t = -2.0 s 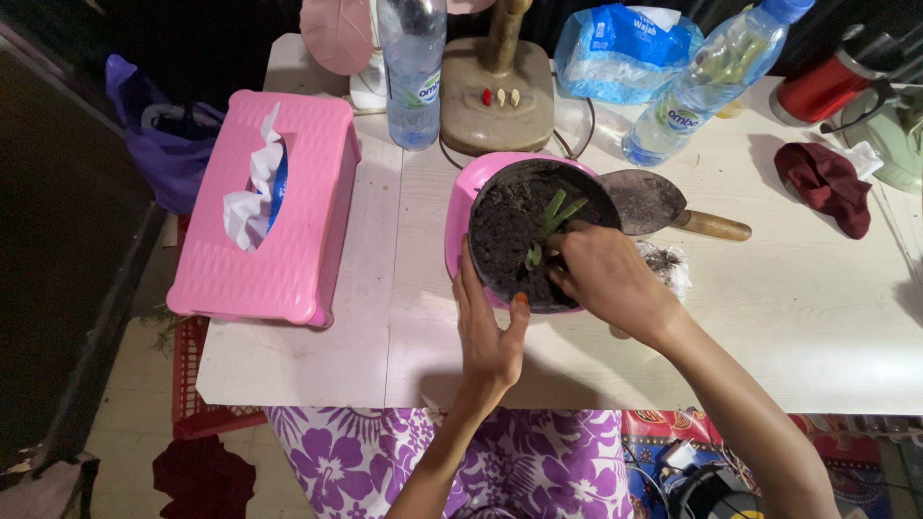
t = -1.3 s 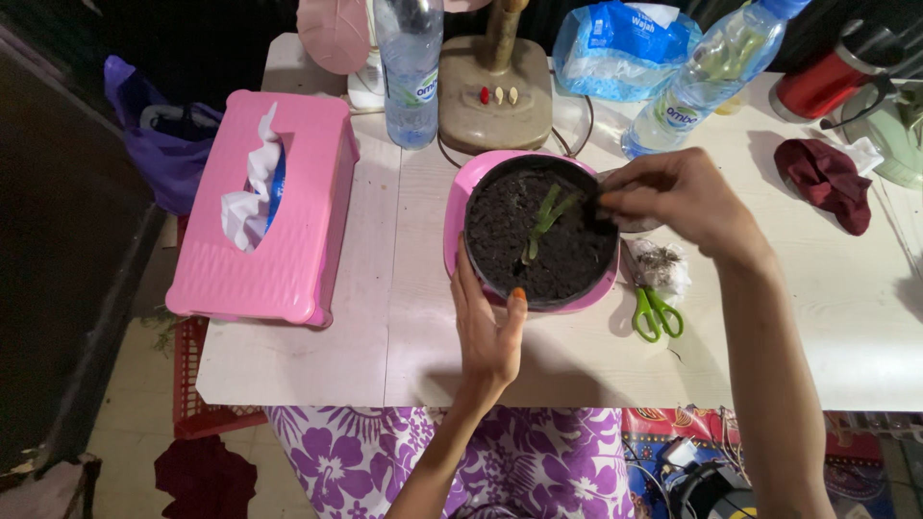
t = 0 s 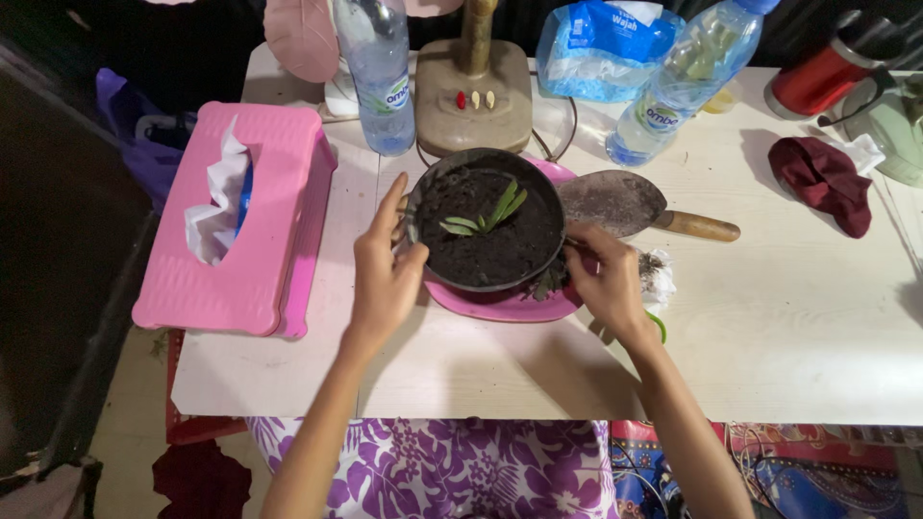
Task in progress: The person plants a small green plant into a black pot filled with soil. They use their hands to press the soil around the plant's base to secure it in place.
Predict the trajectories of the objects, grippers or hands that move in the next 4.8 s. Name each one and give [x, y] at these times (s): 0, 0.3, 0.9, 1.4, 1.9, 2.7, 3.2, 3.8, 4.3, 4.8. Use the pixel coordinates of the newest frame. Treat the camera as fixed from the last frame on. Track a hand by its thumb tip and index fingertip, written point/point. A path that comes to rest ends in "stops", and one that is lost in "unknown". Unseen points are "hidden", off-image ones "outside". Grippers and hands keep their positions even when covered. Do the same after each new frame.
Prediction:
black pot of soil: [485, 222] [496, 232] [507, 237] [507, 235] [508, 235] [497, 231] stops
small green plant: [486, 221] [497, 230] [509, 228] stops
left hand: [419, 244]/[403, 169] [428, 247]/[423, 180] [486, 249]/[516, 194] [479, 240]/[512, 187] [490, 277]/[454, 187] [486, 324]/[496, 304] [497, 353]/[444, 292] [499, 321]/[466, 251] [481, 323]/[453, 262] [483, 316]/[453, 267]
right hand: [572, 249]/[564, 227] [577, 234]/[575, 220] [585, 249]/[581, 235] [585, 251]/[584, 238] [586, 251]/[584, 239] [566, 281]/[537, 256] [555, 320]/[522, 268] [520, 298]/[504, 250] [506, 312]/[506, 258] [510, 327]/[508, 268]

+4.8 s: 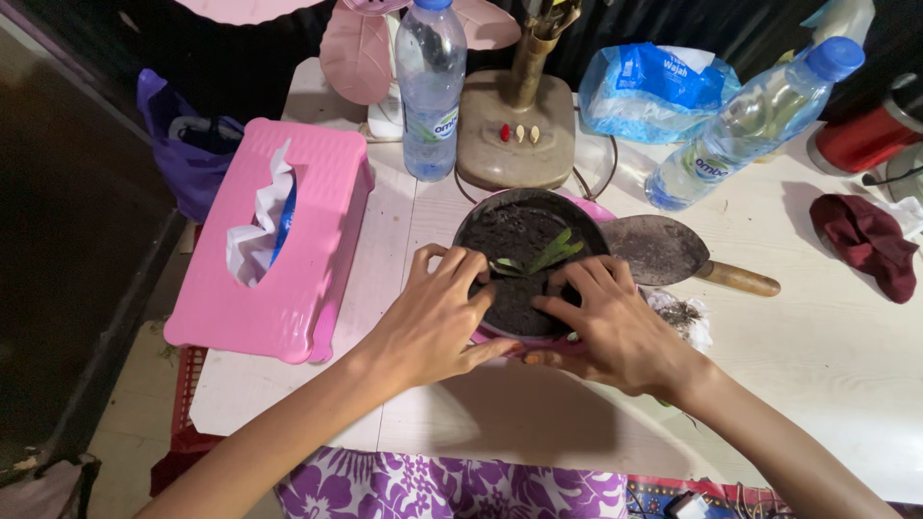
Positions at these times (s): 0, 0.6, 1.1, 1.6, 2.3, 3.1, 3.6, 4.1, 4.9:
left hand: [509, 351]/[478, 296] [513, 347]/[494, 283] [498, 342]/[476, 292] [498, 343]/[483, 297] [485, 334]/[479, 324] [500, 351]/[476, 268] [497, 349]/[492, 251] [494, 354]/[503, 233] [479, 336]/[481, 237]
right hand: [537, 365]/[537, 301] [535, 365]/[534, 288] [531, 365]/[533, 289] [531, 356]/[546, 290] [543, 358]/[535, 319] [567, 339]/[567, 262] [559, 342]/[563, 245] [573, 352]/[554, 241] [588, 329]/[554, 266]

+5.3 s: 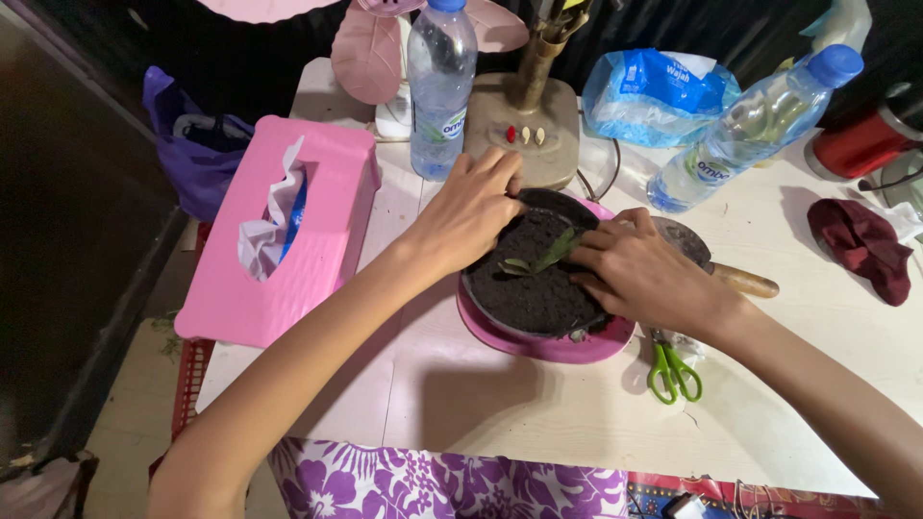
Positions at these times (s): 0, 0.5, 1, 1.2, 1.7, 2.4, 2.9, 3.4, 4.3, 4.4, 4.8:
small green plant: [542, 261] [542, 261] [542, 261] [542, 261] [542, 261] [542, 261] [542, 261] [542, 261] [556, 248] stops
left hand: [505, 226]/[514, 213] [508, 216]/[501, 219] [489, 204]/[516, 200] [507, 216]/[534, 200] [485, 238]/[499, 226] [488, 239]/[509, 223] [484, 237]/[515, 218] [517, 240]/[530, 224] [558, 266]/[551, 203] [558, 273]/[544, 183] [551, 262]/[546, 195]
right hand: [580, 282]/[573, 255] [572, 291]/[575, 267] [592, 242]/[584, 220] [594, 214]/[584, 195] [587, 286]/[584, 237] [556, 296]/[573, 273] [555, 284]/[562, 265] [645, 255]/[642, 251] [592, 256]/[586, 203] [589, 260]/[580, 201] [579, 262]/[567, 204]

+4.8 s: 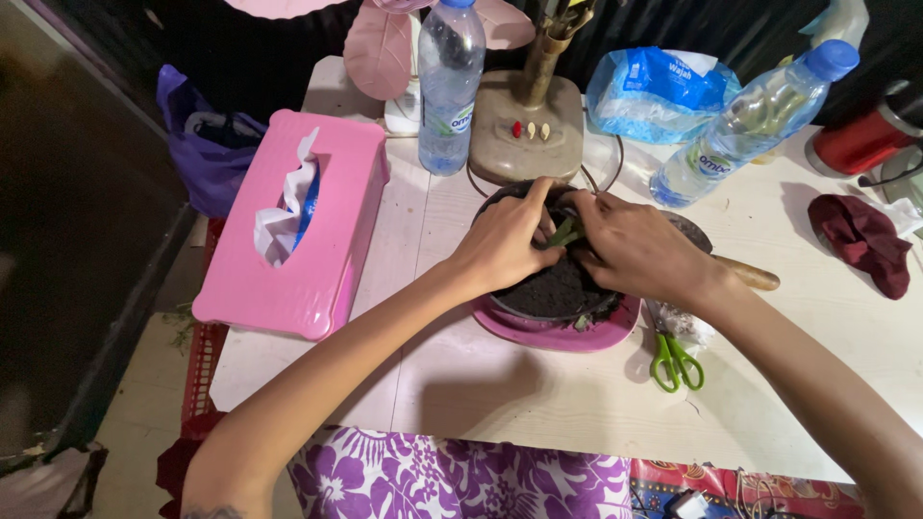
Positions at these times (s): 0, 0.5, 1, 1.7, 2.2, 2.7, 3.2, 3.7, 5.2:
small green plant: [561, 235] [560, 235] [557, 236] [550, 237] [553, 232] [553, 231] [557, 231] [560, 235] [542, 247]
left hand: [558, 254]/[554, 188] [558, 253]/[553, 177] [558, 254]/[554, 183] [553, 252]/[554, 181] [552, 248]/[551, 183] [552, 247]/[549, 183] [554, 246]/[549, 186] [557, 250]/[559, 199] [521, 325]/[552, 302]
right hand: [585, 254]/[574, 196] [612, 259]/[578, 196] [627, 230]/[624, 187] [555, 297]/[572, 251] [575, 286]/[560, 256] [568, 312]/[522, 302] [591, 265]/[575, 231] [583, 280]/[566, 238] [610, 257]/[612, 237]

